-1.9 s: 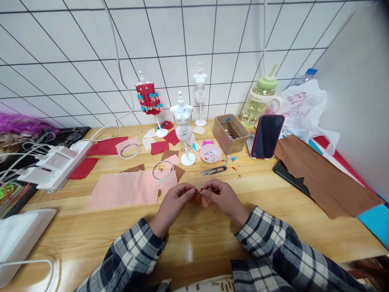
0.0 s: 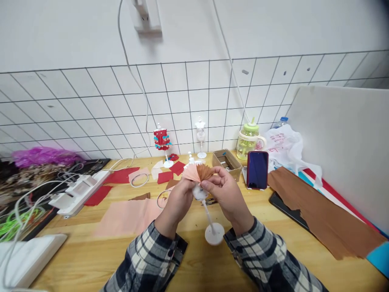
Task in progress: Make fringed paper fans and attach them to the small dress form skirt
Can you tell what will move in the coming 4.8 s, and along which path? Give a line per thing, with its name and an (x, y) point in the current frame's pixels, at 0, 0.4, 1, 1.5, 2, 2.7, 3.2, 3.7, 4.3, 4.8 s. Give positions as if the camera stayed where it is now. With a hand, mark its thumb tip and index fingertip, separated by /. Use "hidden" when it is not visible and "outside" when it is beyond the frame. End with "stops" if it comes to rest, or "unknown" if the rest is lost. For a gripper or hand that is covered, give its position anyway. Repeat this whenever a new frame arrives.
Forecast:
pleated pink and brown paper fan: (198, 172) (192, 177) (195, 179) (195, 180) (196, 181) (196, 178) (200, 182) stops
small white dress form: (197, 188) (195, 197) (195, 200) (196, 200) (201, 203) (200, 202) (203, 205) (203, 206) (202, 207) hidden
right hand: (202, 183)/(209, 174) (195, 186)/(211, 185) (198, 186)/(216, 186) (197, 187)/(214, 185) (199, 188)/(211, 180) (201, 183)/(212, 179) (203, 182)/(215, 178) (210, 173)/(216, 177) (206, 182)/(207, 182) (211, 181)/(208, 180)

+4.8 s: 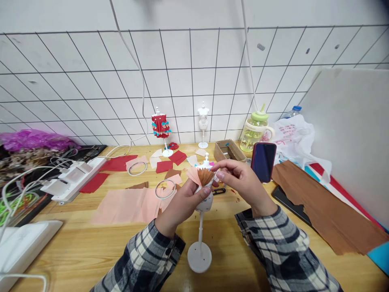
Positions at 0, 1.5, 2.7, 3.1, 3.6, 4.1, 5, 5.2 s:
pleated pink and brown paper fan: (201, 176) (207, 175) (210, 183) (209, 183) (209, 177) (200, 209) (203, 219) (204, 218)
small white dress form: hidden (198, 188) (202, 195) (201, 207) (199, 200) (185, 210) (190, 220) (190, 219)
black thread snips: (218, 191) (218, 191) (218, 191) (218, 191) (218, 191) (212, 198) (222, 218) (221, 218)
right hand: (214, 174)/(211, 172) (211, 176)/(217, 147) (212, 172)/(212, 152) (221, 159)/(212, 153) (226, 159)/(222, 153) (219, 200)/(214, 196) (220, 207)/(226, 223) (219, 209)/(225, 224)

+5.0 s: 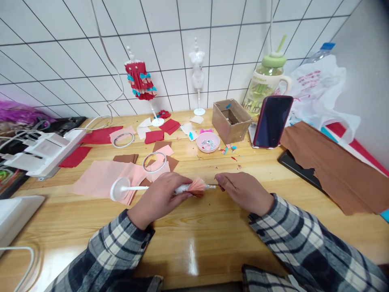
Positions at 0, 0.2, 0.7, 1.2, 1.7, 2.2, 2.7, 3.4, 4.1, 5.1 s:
black thread snips: (218, 185) (217, 186) (218, 186) (216, 186) (215, 188) (215, 188) (218, 190) (217, 193) (216, 194) (223, 174)
left hand: (190, 193)/(192, 184) (190, 192)/(193, 185) (191, 193)/(193, 185) (192, 193)/(194, 186) (192, 194)/(194, 187) (193, 194)/(194, 186) (193, 196)/(196, 188) (194, 197)/(196, 191) (194, 197)/(196, 191) (185, 187)/(193, 180)
right hand: (216, 174)/(223, 190) (215, 176)/(221, 191) (217, 177)/(223, 189) (215, 178)/(221, 188) (214, 180)/(219, 190) (214, 179)/(220, 189) (217, 179)/(225, 191) (215, 182)/(222, 194) (215, 183)/(222, 194) (225, 164)/(229, 180)

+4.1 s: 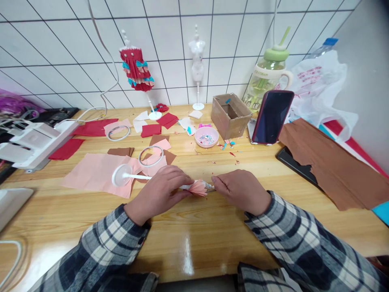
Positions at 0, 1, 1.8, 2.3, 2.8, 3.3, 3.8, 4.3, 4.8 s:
pleated pink and brown paper fan: (198, 188) (195, 180) (139, 75) (166, 68) (169, 76) stops
small white dress form: (184, 187) (181, 179) (149, 123) (175, 96) (177, 100) stops
black thread snips: (213, 189) (221, 169) (217, 166) (217, 166) (217, 165) (219, 163) (188, 183) (199, 176) (201, 178)
thin white tape roll: (151, 156) (151, 156) hidden hidden hidden (151, 155) (169, 158) (158, 153) (154, 147)
small pink paper rectangle: hidden hidden hidden hidden hidden (158, 169) (176, 174) (189, 175) (189, 164)
small brown paper rectangle: (170, 157) (170, 157) (170, 157) (170, 157) (170, 157) (170, 157) (170, 157) (195, 158) (200, 164)
left hand: (191, 192)/(193, 186) (182, 182)/(190, 174) (159, 112)/(154, 102) (181, 93)/(176, 85) (184, 103)/(178, 92) (159, 149)/(155, 139) (169, 168)/(172, 161) (157, 162)/(163, 160) (150, 150)/(157, 146)
right hand: (212, 178)/(220, 189) (223, 158)/(227, 175) (221, 159)/(220, 174) (221, 158)/(219, 173) (222, 157)/(220, 172) (220, 160)/(219, 171) (193, 182)/(181, 175) (201, 179)/(192, 172) (203, 181)/(195, 170)

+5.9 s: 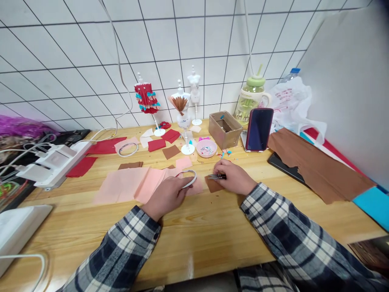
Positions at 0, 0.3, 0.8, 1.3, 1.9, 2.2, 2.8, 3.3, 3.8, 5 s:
black thread snips: (218, 177) (215, 175) (213, 178) (225, 165) (208, 194) (207, 187) (203, 188) (200, 196) (203, 195) (203, 195)
thin white tape roll: (187, 178) (187, 175) (187, 174) (184, 169) (171, 163) (178, 167) (179, 168) (188, 171) (187, 174) (187, 178)
small brown paper rectangle: (214, 184) (209, 183) (206, 186) (217, 176) (219, 173) stops
left hand: (188, 186)/(197, 181) (190, 186)/(195, 170) (192, 186)/(196, 169) (193, 189)/(191, 164) (180, 172)/(181, 165) (185, 177)/(186, 164) (186, 178)/(190, 171) (191, 185)/(198, 187) (195, 190)/(199, 189) (200, 190)/(202, 193)
right hand: (217, 179)/(215, 178) (211, 179)/(211, 176) (210, 181)/(210, 174) (219, 169)/(219, 161) (209, 195)/(197, 188) (209, 186)/(200, 180) (205, 189)/(199, 185) (200, 185)/(203, 180) (219, 164)/(219, 173) (199, 187)/(201, 182)

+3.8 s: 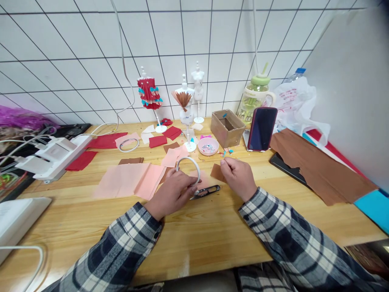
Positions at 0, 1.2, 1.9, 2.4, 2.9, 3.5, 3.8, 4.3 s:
thin white tape roll: (188, 171) (188, 175) (191, 173) (186, 172) (166, 161) stops
short white tape strip: hidden hidden (203, 177) (202, 181) (203, 169) (197, 171) stops
left hand: (195, 187)/(199, 186) (200, 187)/(203, 190) (193, 184)/(189, 192) (186, 178)/(182, 190) (170, 164)/(167, 161) (190, 184)/(195, 180) (191, 185)/(193, 182) (190, 185)/(188, 184)
right hand: (221, 162)/(221, 171) (200, 184)/(202, 180) (209, 173)/(208, 175) (204, 179)/(203, 182) (211, 164)/(211, 169) (202, 167)/(205, 173) stops

